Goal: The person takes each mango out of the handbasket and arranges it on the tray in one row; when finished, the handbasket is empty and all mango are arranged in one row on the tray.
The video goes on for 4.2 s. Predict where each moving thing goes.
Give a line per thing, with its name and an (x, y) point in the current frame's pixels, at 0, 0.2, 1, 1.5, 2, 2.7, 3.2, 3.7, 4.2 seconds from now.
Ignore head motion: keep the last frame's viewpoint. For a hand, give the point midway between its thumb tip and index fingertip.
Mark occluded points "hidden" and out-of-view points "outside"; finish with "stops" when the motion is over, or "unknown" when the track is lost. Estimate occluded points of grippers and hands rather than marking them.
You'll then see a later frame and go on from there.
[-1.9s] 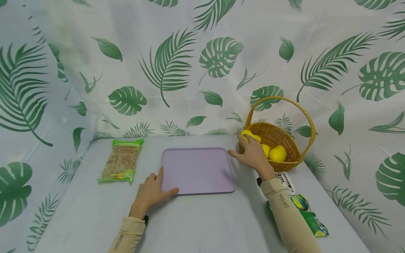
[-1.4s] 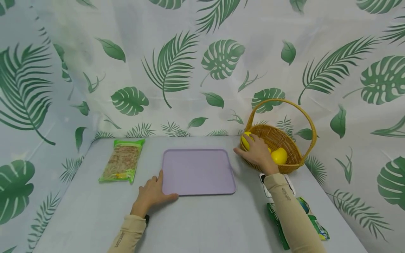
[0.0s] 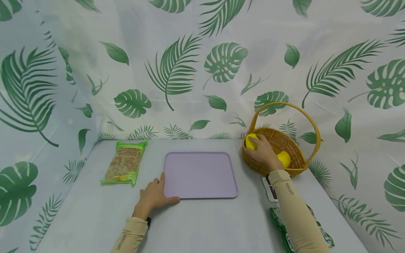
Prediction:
yellow mango: (251, 142) (251, 142) (249, 140) (238, 146) (222, 158) (214, 161) (205, 160) (193, 160) (176, 160)
right hand: (254, 143) (255, 142) (253, 141) (241, 148) (225, 160) (218, 162) (209, 163) (198, 163) (179, 163)

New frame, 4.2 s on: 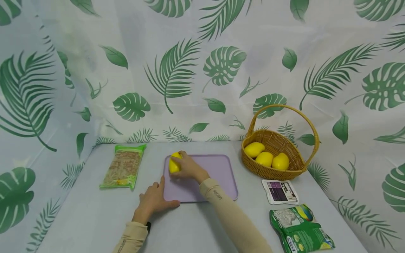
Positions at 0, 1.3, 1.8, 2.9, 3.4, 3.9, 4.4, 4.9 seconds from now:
right hand: (178, 166) (201, 156) (244, 147) (269, 155) (268, 157) (267, 157) (267, 155) (269, 151)

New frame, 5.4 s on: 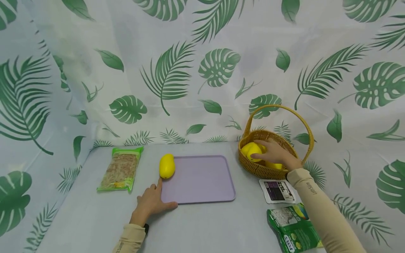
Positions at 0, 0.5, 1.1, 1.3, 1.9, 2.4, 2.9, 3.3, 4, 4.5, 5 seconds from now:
yellow mango: (254, 153) (234, 152) (201, 158) (195, 160) (186, 163) (183, 165) stops
right hand: (259, 148) (238, 148) (205, 155) (199, 158) (191, 161) (186, 164) (184, 164) (186, 161) (212, 152) (229, 147) (246, 146)

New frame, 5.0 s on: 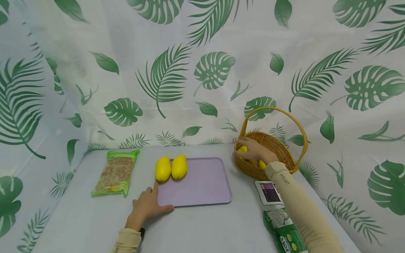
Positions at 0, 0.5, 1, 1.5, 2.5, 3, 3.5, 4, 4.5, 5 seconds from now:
yellow mango: (263, 164) (263, 164) (266, 162) (263, 160) (263, 153) (250, 148) (229, 154) (209, 162) (201, 164) (195, 166)
right hand: (242, 147) (256, 151) (264, 154) (265, 158) (262, 148) (251, 144) (231, 149) (211, 158) (203, 160) (197, 162)

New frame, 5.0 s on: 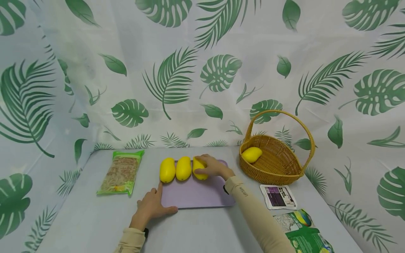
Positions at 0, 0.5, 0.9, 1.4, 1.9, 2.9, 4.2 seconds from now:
right hand: (201, 164) (200, 165) (201, 164) (211, 158) (231, 146) (257, 147) (252, 151)

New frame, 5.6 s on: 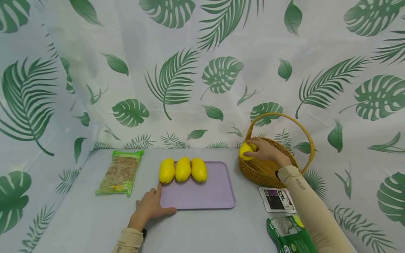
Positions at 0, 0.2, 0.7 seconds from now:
yellow mango: (247, 150) (241, 154) (224, 163)
right hand: (251, 148) (245, 151) (229, 161)

